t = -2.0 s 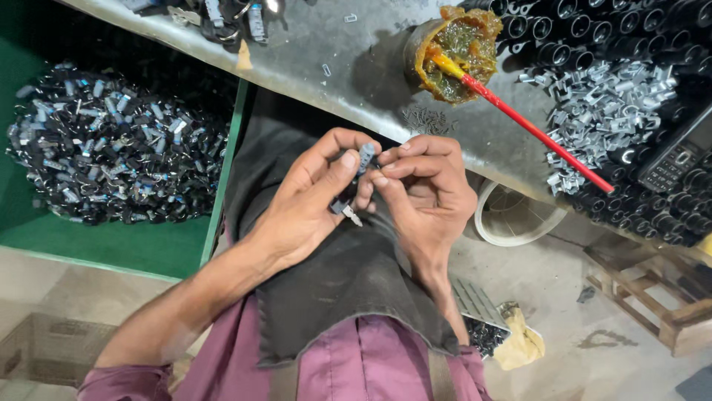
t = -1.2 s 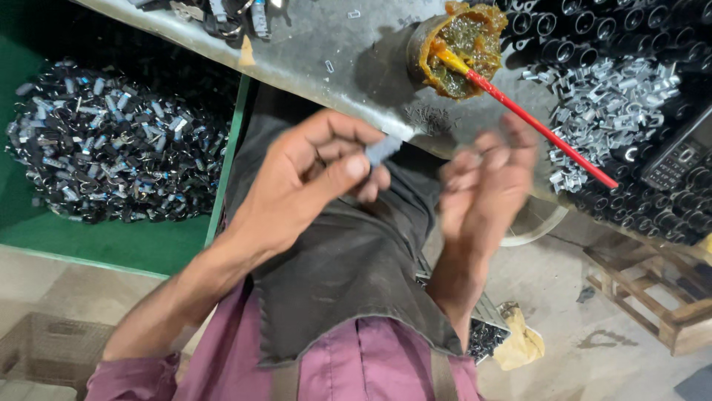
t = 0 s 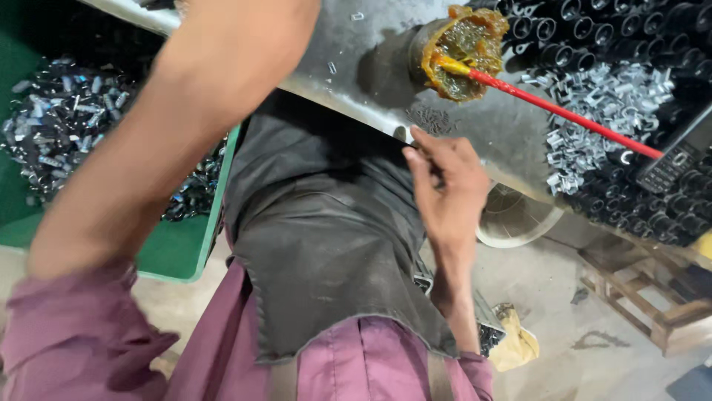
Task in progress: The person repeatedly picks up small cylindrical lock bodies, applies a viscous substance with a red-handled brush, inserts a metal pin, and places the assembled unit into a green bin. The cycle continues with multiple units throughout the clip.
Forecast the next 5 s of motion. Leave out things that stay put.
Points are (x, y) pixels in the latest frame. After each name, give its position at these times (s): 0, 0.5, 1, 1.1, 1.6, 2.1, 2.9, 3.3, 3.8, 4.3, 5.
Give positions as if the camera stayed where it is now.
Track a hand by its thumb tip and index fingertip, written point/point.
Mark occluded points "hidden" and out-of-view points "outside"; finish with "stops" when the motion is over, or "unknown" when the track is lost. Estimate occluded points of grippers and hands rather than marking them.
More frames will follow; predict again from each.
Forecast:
red-handled brush: (550, 107) (550, 107) (550, 107) (550, 107) (550, 107) (550, 107) (550, 107) (550, 107) (550, 107) (556, 135) (515, 130)
grey lock cylinder with key: hidden (289, 8) (349, 131) (344, 148) (367, 138) (355, 97) (375, 146) (380, 146) (382, 139) (401, 83) hidden
right hand: (410, 152)/(418, 128) (389, 143)/(394, 127) (386, 173)/(399, 166) (383, 177)/(397, 168) (381, 162)/(394, 156) (394, 122)/(405, 119) (389, 158)/(402, 154) (392, 161)/(406, 157) (504, 140)/(544, 99) (594, 141)/(581, 128) (383, 150)/(393, 121)

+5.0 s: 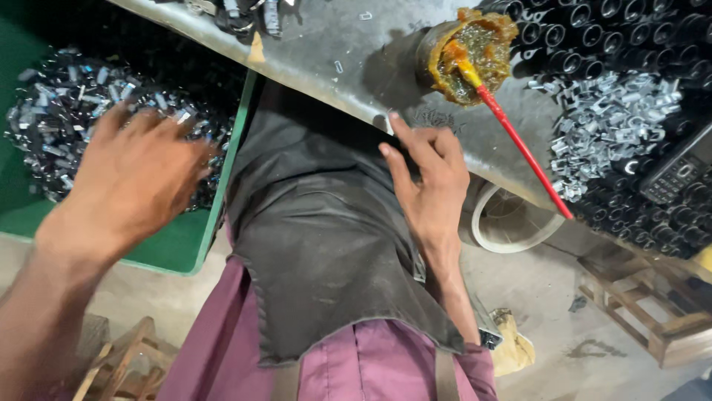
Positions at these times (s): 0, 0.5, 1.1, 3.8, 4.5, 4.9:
grey lock cylinder with key: hidden hidden hidden (333, 9) (366, 153) (371, 168)
right hand: (386, 151)/(397, 123) (385, 141)/(388, 134) (386, 174)/(401, 168) (391, 145)/(395, 136) (386, 176)/(406, 175) (381, 177)/(395, 175)

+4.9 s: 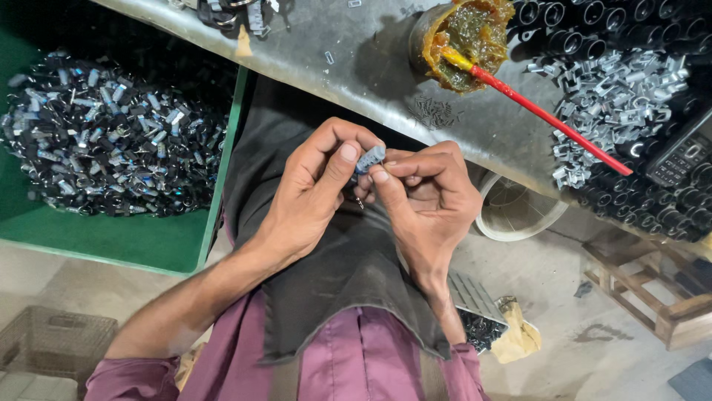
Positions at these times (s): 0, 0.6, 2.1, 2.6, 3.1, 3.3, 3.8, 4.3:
red-handled brush: (537, 111) (552, 115) (537, 116) stops
grey lock cylinder with key: (368, 162) (381, 119) hidden hidden hidden hidden hidden hidden
grey lock cylinder with key: hidden hidden hidden hidden hidden hidden (347, 151) (373, 183)
left hand: (352, 148)/(372, 154) (354, 134)/(365, 115) (310, 9)/(303, 2) unknown
right hand: (379, 170)/(393, 167) (538, 126)/(565, 101) (397, 135)/(401, 123) (429, 121)/(433, 126) (426, 148)/(431, 154) (405, 154)/(412, 152) (357, 169)/(374, 164) (398, 189)/(428, 157)

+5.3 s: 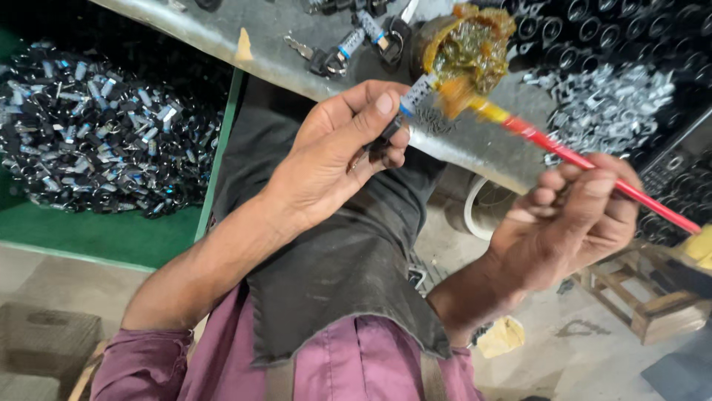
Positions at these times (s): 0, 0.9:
red-handled brush: (573, 158) (484, 97)
left hand: (380, 105)/(403, 106) (365, 49)/(348, 14)
right hand: (599, 173)/(587, 162) (385, 141)/(393, 112)

